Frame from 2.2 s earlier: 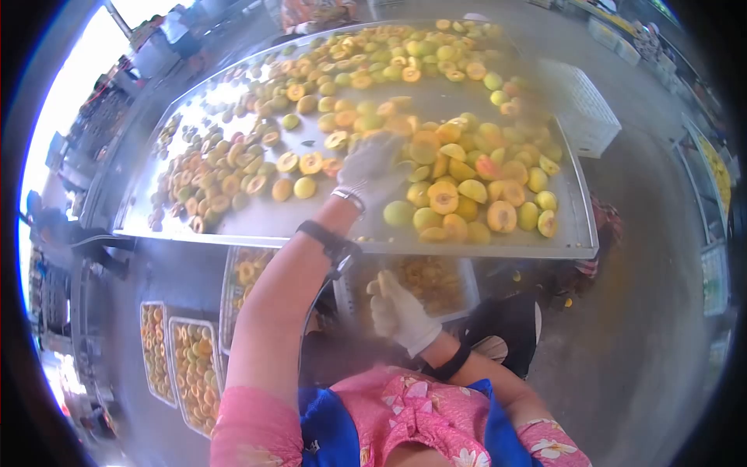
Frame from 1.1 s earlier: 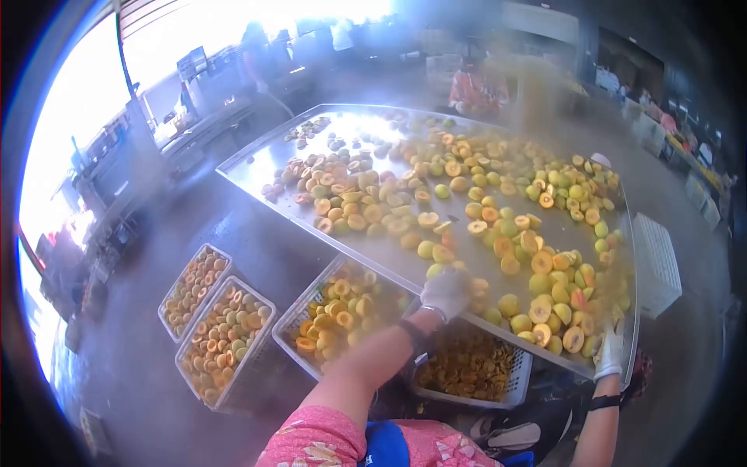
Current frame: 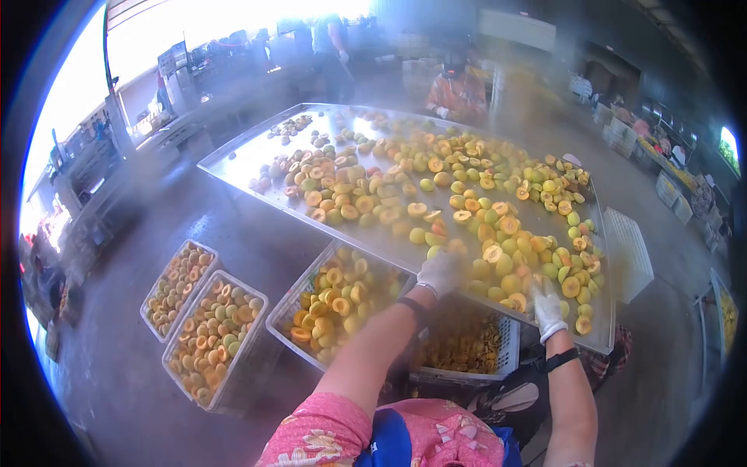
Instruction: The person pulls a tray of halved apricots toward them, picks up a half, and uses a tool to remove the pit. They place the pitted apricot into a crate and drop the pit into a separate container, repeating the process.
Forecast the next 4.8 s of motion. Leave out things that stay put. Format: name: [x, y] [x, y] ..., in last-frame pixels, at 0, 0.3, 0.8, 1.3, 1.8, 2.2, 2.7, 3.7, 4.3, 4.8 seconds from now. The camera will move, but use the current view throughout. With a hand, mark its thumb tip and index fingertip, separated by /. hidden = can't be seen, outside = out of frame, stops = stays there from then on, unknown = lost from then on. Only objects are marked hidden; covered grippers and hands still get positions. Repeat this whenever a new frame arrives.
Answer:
small pitting knife: [538, 284] [484, 313] [442, 325] [440, 330] [447, 336] [448, 343] [454, 341] [453, 342] [454, 341] [459, 334]
orange apricot half: hidden [434, 273] [434, 307] [437, 318] [443, 324] [444, 330] [451, 327] [454, 329] [459, 330] [460, 323]
left hand: [465, 274]/[460, 256] [434, 273]/[438, 264] [422, 296]/[434, 290] [426, 303]/[441, 303] [434, 307]/[450, 308] [442, 313]/[450, 323] [444, 307]/[454, 318] [454, 310]/[462, 323] [464, 306]/[470, 323] [464, 299]/[468, 316]
right hand: [532, 282]/[536, 277] [480, 316]/[475, 315] [438, 331]/[443, 331] [434, 337]/[444, 334] [443, 341]/[449, 338] [441, 349]/[447, 345] [452, 342]/[455, 337] [450, 344]/[450, 338] [460, 340]/[450, 361] [468, 334]/[457, 353]

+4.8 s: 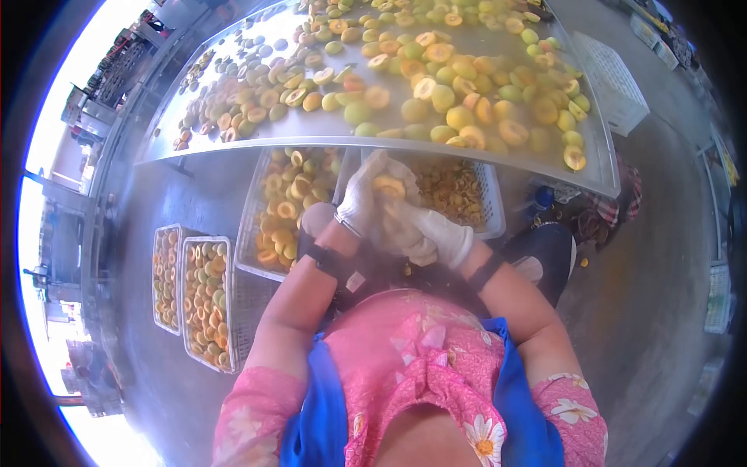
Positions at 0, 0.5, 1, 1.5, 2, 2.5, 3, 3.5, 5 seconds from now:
small pitting knife: [386, 202] [402, 186] [399, 172] [391, 162] [390, 172] [388, 183] [377, 188] [413, 176] [406, 168]
orange apricot half: [389, 187] [288, 157] hidden hidden hidden hidden hidden hidden hidden
green-yellow apricot half: [358, 113] [358, 113] [355, 100] [369, 140] [378, 158] [386, 167] [379, 171] hidden hidden
yellow apricot half: [377, 97] [377, 97] [377, 97] [377, 97] [377, 97] [377, 97] [377, 97] [377, 97] [394, 153]
left hand: [382, 154]/[397, 175] [285, 154]/[291, 154] [377, 111]/[354, 97] [365, 137]/[369, 125] [358, 146]/[375, 138] [363, 134]/[386, 147] [353, 136]/[392, 155] [302, 130]/[301, 126] [379, 148]/[391, 135]
right hand: [399, 200]/[393, 228] [413, 180]/[394, 197] [405, 168]/[395, 186] [389, 165]/[390, 169] [387, 171]/[383, 174] [390, 183]/[383, 196] [391, 186]/[387, 212] [423, 174]/[405, 193] [404, 170]/[403, 171]

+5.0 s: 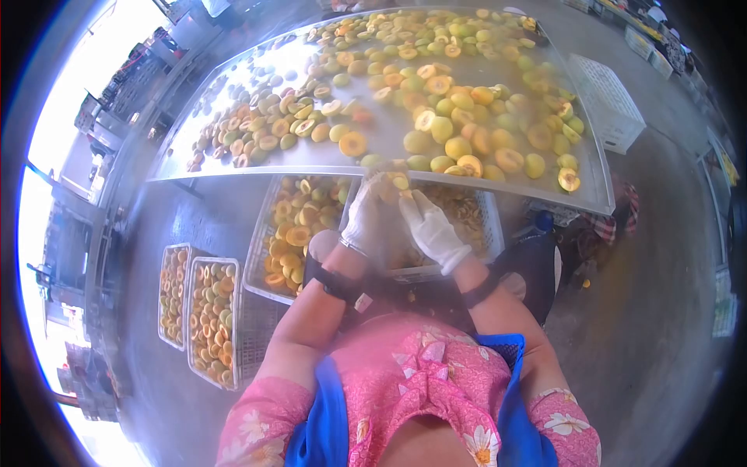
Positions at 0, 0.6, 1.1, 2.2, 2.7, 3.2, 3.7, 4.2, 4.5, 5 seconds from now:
small pitting knife: [406, 196] [405, 205] [401, 210] [397, 201] [390, 204] [383, 210] [375, 216] [368, 227] [356, 237] [358, 253]
yellow-orange apricot half: [353, 145] [353, 145] [353, 145] [353, 145] [345, 133] [317, 198] [315, 224] [303, 234] [300, 244] [323, 255]
left hand: [382, 178]/[393, 165] [373, 164]/[396, 173] [373, 165]/[397, 183] [322, 156]/[308, 150] [358, 150]/[346, 131] [333, 173]/[355, 169] [344, 193]/[356, 186] [332, 193]/[358, 197] [333, 193]/[359, 202] [358, 214]/[373, 233]
right hand: [404, 198]/[404, 199] [401, 206]/[395, 205] [399, 208]/[386, 221] [408, 195]/[391, 214] [397, 197]/[384, 218] [380, 215]/[379, 220] [367, 221]/[383, 203] [356, 230]/[358, 227] [358, 236]/[359, 258] [365, 251]/[364, 276]

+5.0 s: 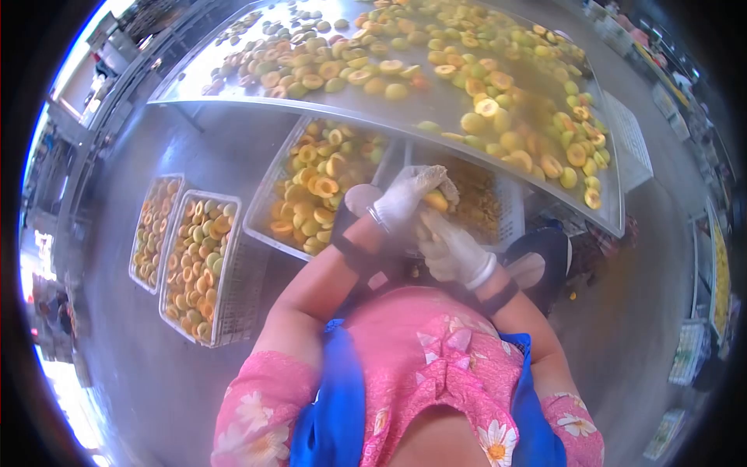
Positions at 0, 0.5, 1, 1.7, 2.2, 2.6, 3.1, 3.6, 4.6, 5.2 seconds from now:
small pitting knife: [424, 211] [447, 195] [474, 182] [471, 169] [457, 177] [451, 191] [455, 192] [460, 194] [497, 179] [464, 179]
yellow-orange apricot half: [435, 200] [362, 152] hidden hidden hidden hidden hidden hidden hidden hidden
green-skinned apricot half: [428, 127] [428, 127] [435, 129] [439, 133] [440, 166] [439, 175] [436, 173] [432, 170] hidden hidden
yellow-orange apricot half: [474, 123] [474, 123] [474, 123] [474, 123] [474, 123] [474, 123] [474, 123] [474, 123] [472, 109] [441, 163]
left hand: [444, 171]/[449, 195] [346, 129]/[362, 131] [446, 128]/[440, 117] [429, 115]/[440, 116] [424, 141]/[443, 146] [427, 142]/[446, 159] [460, 156]/[461, 181] [420, 134]/[443, 152] [477, 112]/[471, 101] [434, 142]/[443, 142]
right hand: [432, 211]/[425, 236] [462, 195]/[450, 216] [483, 184]/[471, 196] [473, 172]/[462, 183] [458, 179]/[450, 179] [454, 191]/[441, 191] [457, 199]/[452, 223] [468, 196]/[465, 211] [503, 178]/[486, 190] [467, 180]/[455, 180]

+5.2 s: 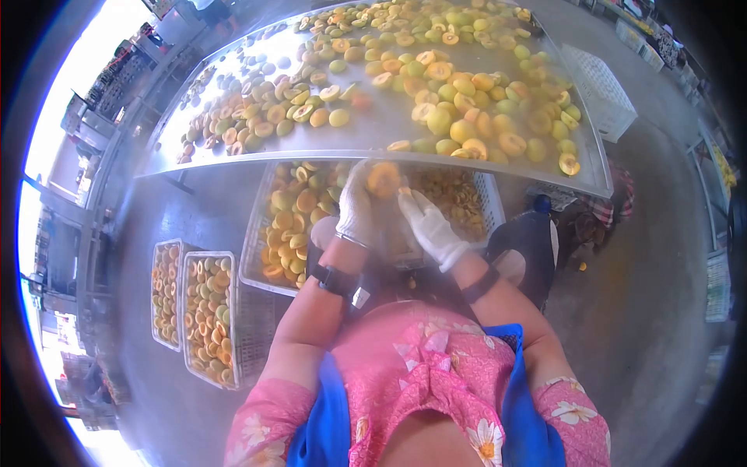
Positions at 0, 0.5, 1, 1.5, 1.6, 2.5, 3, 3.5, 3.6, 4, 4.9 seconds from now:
small pitting knife: [404, 191] [403, 198] [401, 205] [399, 219] [396, 225] [425, 191] [435, 185] [440, 183] [442, 179] [430, 177] [394, 208]
yellow-orange apricot half: [384, 180] [391, 189] [394, 190] [402, 207] [405, 210] hidden hidden hidden hidden hidden hidden
yellow apricot half: [439, 121] [439, 121] [439, 121] [439, 121] [439, 121] [439, 121] [439, 121] [425, 129] [422, 131] [408, 138] [384, 193]
left hand: [366, 163]/[378, 160] [382, 179]/[397, 171] [373, 162]/[396, 173] [403, 174]/[413, 196] [405, 185]/[413, 204] [419, 134]/[420, 108] [420, 131]/[414, 116] [443, 131]/[425, 111] [444, 130]/[424, 111] [398, 138]/[406, 128] [368, 171]/[387, 175]
right hand: [404, 193]/[398, 194] [400, 201]/[399, 197] [404, 204]/[395, 221] [402, 218]/[401, 241] [398, 223]/[397, 244] [432, 190]/[420, 211] [443, 184]/[429, 205] [445, 178]/[428, 200] [450, 177]/[432, 197] [431, 182]/[422, 190] [389, 213]/[389, 210]

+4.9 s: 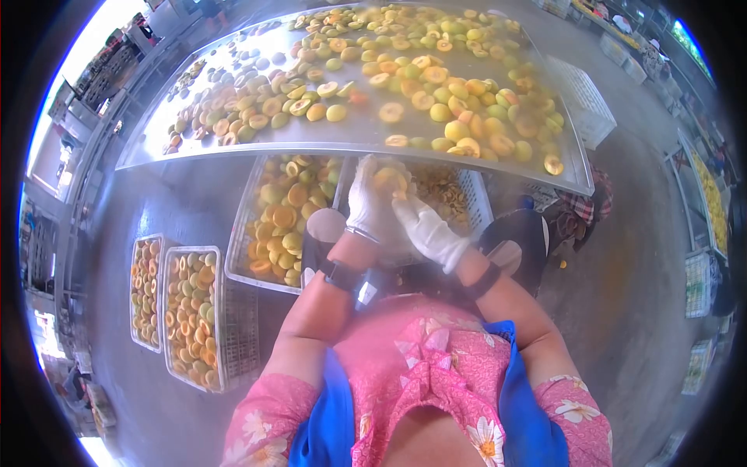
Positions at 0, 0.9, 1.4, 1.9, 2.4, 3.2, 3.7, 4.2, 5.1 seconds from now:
small pitting knife: [399, 196] [392, 217] [386, 241] [363, 231] [384, 183] [417, 183] [431, 168] [403, 188] [299, 208]
yellow apricot half: [390, 181] [393, 199] [386, 220] [359, 220] [285, 194] hidden hidden hidden hidden
pale yellow apricot half: [391, 112] [391, 112] [391, 112] [391, 112] [391, 112] [391, 112] [401, 111] [335, 145] [274, 200]
left hand: [375, 160]/[393, 165] [389, 169]/[400, 187] [387, 194]/[390, 216] [353, 185]/[369, 208] [260, 176]/[278, 174] [335, 141]/[318, 132] [406, 112]/[395, 98] [327, 142]/[326, 133] [267, 200]/[273, 187]
right hand: [396, 200]/[392, 199] [388, 216]/[380, 235] [389, 227]/[387, 255] [364, 225]/[369, 254] [400, 174]/[390, 197] [418, 183]/[410, 194] [431, 173]/[421, 180] [406, 190]/[400, 202] [300, 215]/[308, 213]

